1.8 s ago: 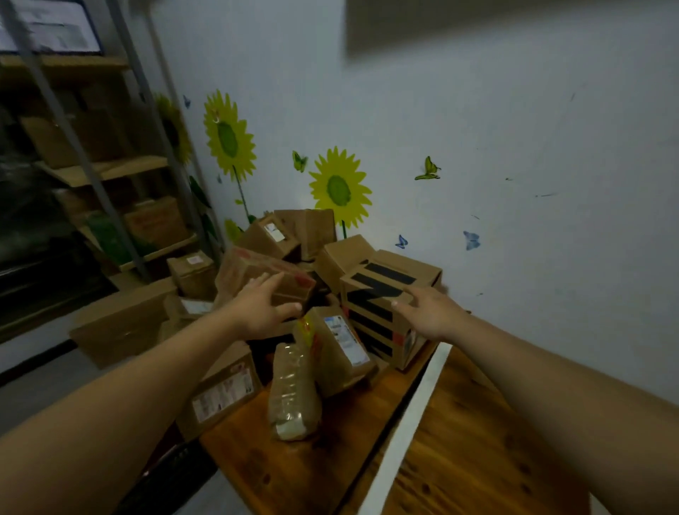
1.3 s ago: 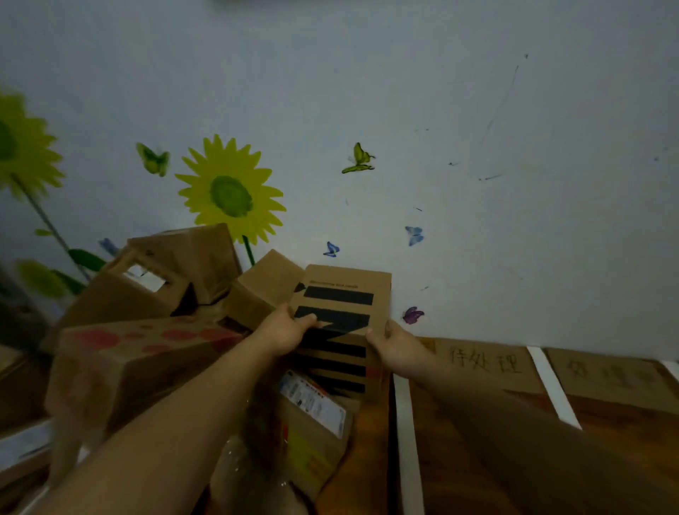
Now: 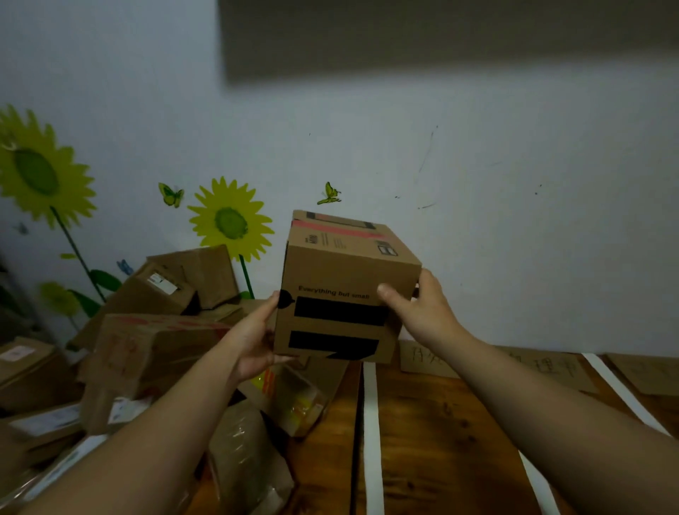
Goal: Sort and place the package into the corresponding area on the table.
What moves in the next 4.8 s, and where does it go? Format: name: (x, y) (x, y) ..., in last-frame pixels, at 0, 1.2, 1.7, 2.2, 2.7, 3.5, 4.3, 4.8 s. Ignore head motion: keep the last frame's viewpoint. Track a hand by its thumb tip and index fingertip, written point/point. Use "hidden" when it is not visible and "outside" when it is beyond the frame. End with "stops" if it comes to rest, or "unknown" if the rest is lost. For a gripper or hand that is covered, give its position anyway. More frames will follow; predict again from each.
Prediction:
cardboard box with black MINI lettering: (345, 287) (339, 257) (589, 313) outside outside outside outside outside
left hand: (284, 293)/(302, 304) (270, 318)/(258, 266) (562, 409)/(536, 325) outside outside outside outside outside
right hand: (381, 282)/(400, 265) (365, 325)/(378, 282) outside outside outside outside outside outside

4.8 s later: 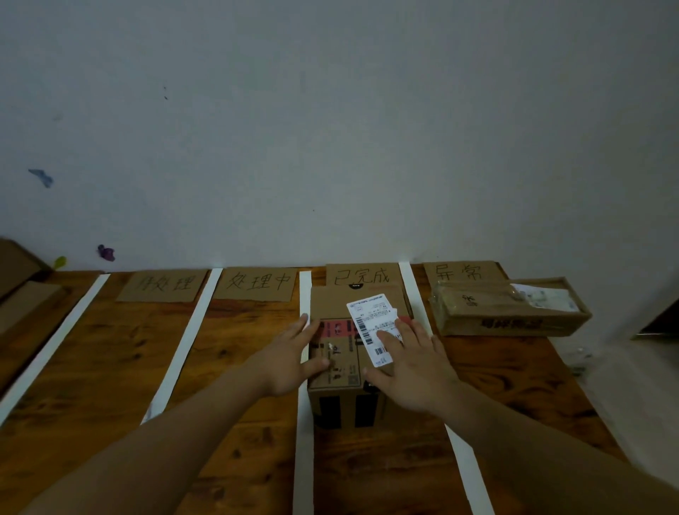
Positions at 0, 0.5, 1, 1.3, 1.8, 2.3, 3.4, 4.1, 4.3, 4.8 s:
small box with yellow and red tape: outside outside outside outside outside outside outside (71, 356) (55, 356) (56, 336)
left hand: (332, 356)/(316, 311) (64, 341)/(51, 294) outside outside outside outside outside (27, 343)/(36, 317) (26, 371)/(27, 346) (14, 368)/(30, 322)
right hand: (362, 364)/(378, 323) (152, 329)/(189, 285) outside outside outside outside outside (59, 374)/(108, 347) (32, 382)/(69, 339) (23, 367)/(61, 327)

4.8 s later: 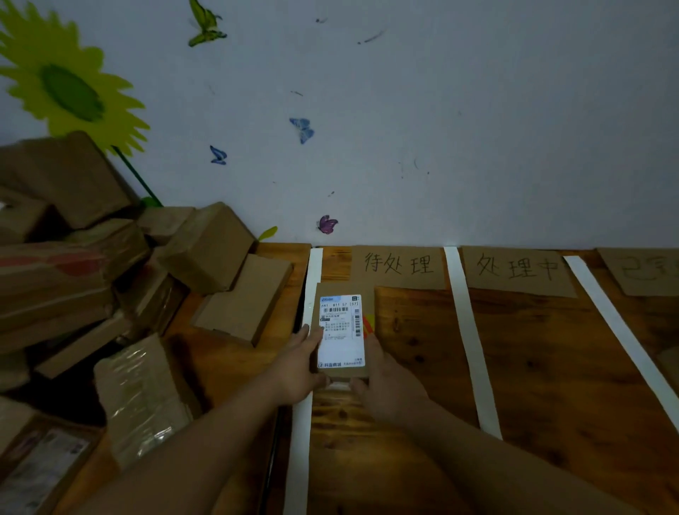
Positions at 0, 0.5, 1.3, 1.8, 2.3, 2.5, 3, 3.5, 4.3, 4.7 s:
cardboard box with red circles: (53, 295) (53, 295) (77, 297) (135, 244) (195, 249) (241, 234) (294, 288) (415, 363) hidden outside
left hand: (332, 377)/(320, 317) (125, 303)/(118, 252) outside outside outside (67, 351)/(1, 272) (134, 347)/(111, 270) (239, 409)/(241, 409) unknown
right hand: (345, 378)/(361, 326) (195, 303)/(227, 260) outside/(17, 273) outside/(29, 248) (111, 289)/(141, 285) (218, 340)/(243, 287) (266, 460)/(313, 309) outside/(647, 506) unknown

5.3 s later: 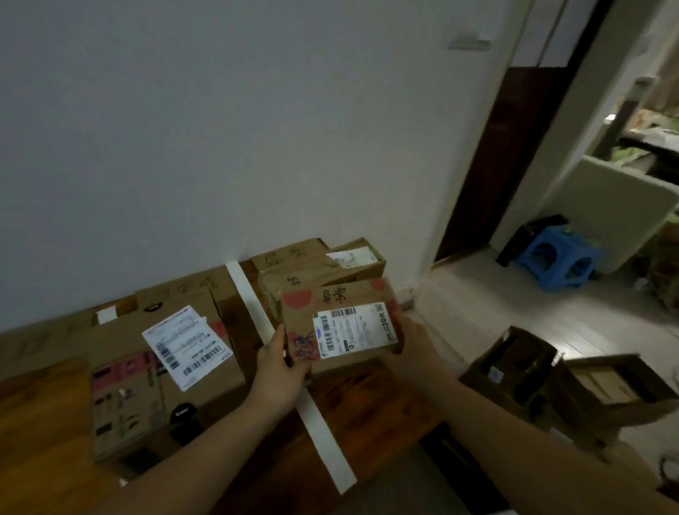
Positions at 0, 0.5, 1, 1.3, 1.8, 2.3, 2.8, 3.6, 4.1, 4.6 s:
cardboard box with red circles: (342, 325) (332, 329) (333, 320) (313, 312) (313, 312) hidden hidden hidden hidden hidden
left hand: (310, 353)/(298, 315) (318, 351)/(302, 331) (315, 312)/(293, 284) (242, 305)/(206, 273) unknown
right hand: (368, 344)/(380, 309) (373, 328)/(369, 307) (360, 301)/(356, 276) (302, 282)/(300, 254) outside unknown

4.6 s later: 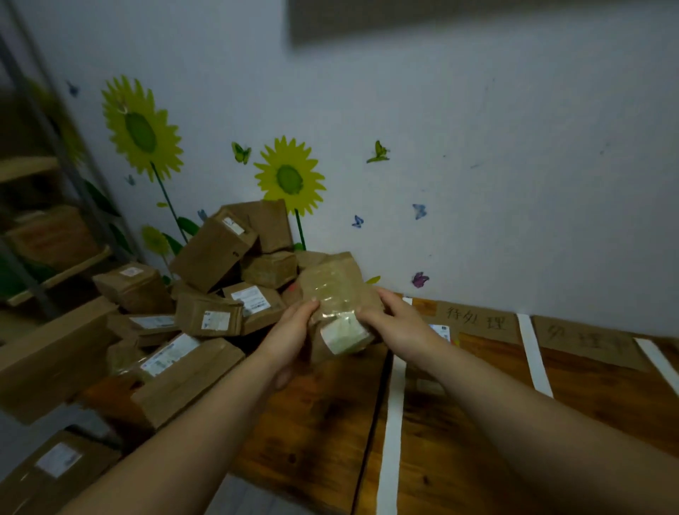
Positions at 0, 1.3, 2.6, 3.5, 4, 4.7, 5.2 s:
crumpled tape-wrapped brown package: (339, 305) (363, 269) (494, 378) (499, 380) stops
cardboard box with label and red-edged sticker: (189, 382) (189, 382) (189, 382) (189, 382) (199, 390) (261, 370) (316, 315)
left hand: (321, 294)/(325, 299) (308, 232)/(341, 236) (475, 374)/(457, 340) (353, 331)/(342, 300) (170, 362)/(151, 342) (226, 374)/(235, 362) (281, 315)/(286, 316)
right hand: (352, 307)/(355, 286) (389, 262)/(368, 260) (513, 378)/(512, 365) (404, 325)/(407, 311) (213, 356)/(226, 348) (263, 346)/(290, 328) (321, 322)/(353, 307)

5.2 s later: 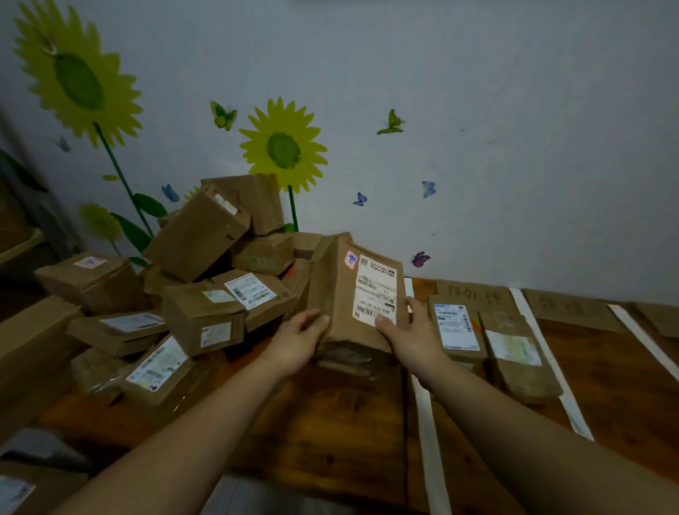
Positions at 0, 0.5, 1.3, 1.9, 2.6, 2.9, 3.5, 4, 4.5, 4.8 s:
cardboard box with label and red-edged sticker: (359, 305) (476, 275) (494, 433) (489, 431) (484, 428) (477, 419) stops
small taped box with white labels and handwriting: (204, 316) (204, 316) (204, 316) (204, 316) (204, 316) (204, 316) (203, 315) (179, 283) (189, 272) (250, 309)
left hand: (328, 308)/(324, 308) (445, 307)/(422, 278) (484, 487)/(469, 420) (471, 460)/(455, 408) (465, 442)/(445, 394) (336, 364)/(319, 327) (190, 295)/(176, 311) (174, 310)/(149, 287) (141, 270)/(120, 243) (173, 293)/(189, 297)
right hand: (374, 313)/(398, 294) (497, 323)/(515, 270) (539, 485)/(537, 425) (524, 466)/(527, 417) (507, 445)/(508, 408) (420, 366)/(424, 339) (219, 302)/(235, 297) (200, 296)/(208, 272) (210, 293)/(215, 259) (264, 326)/(279, 284)

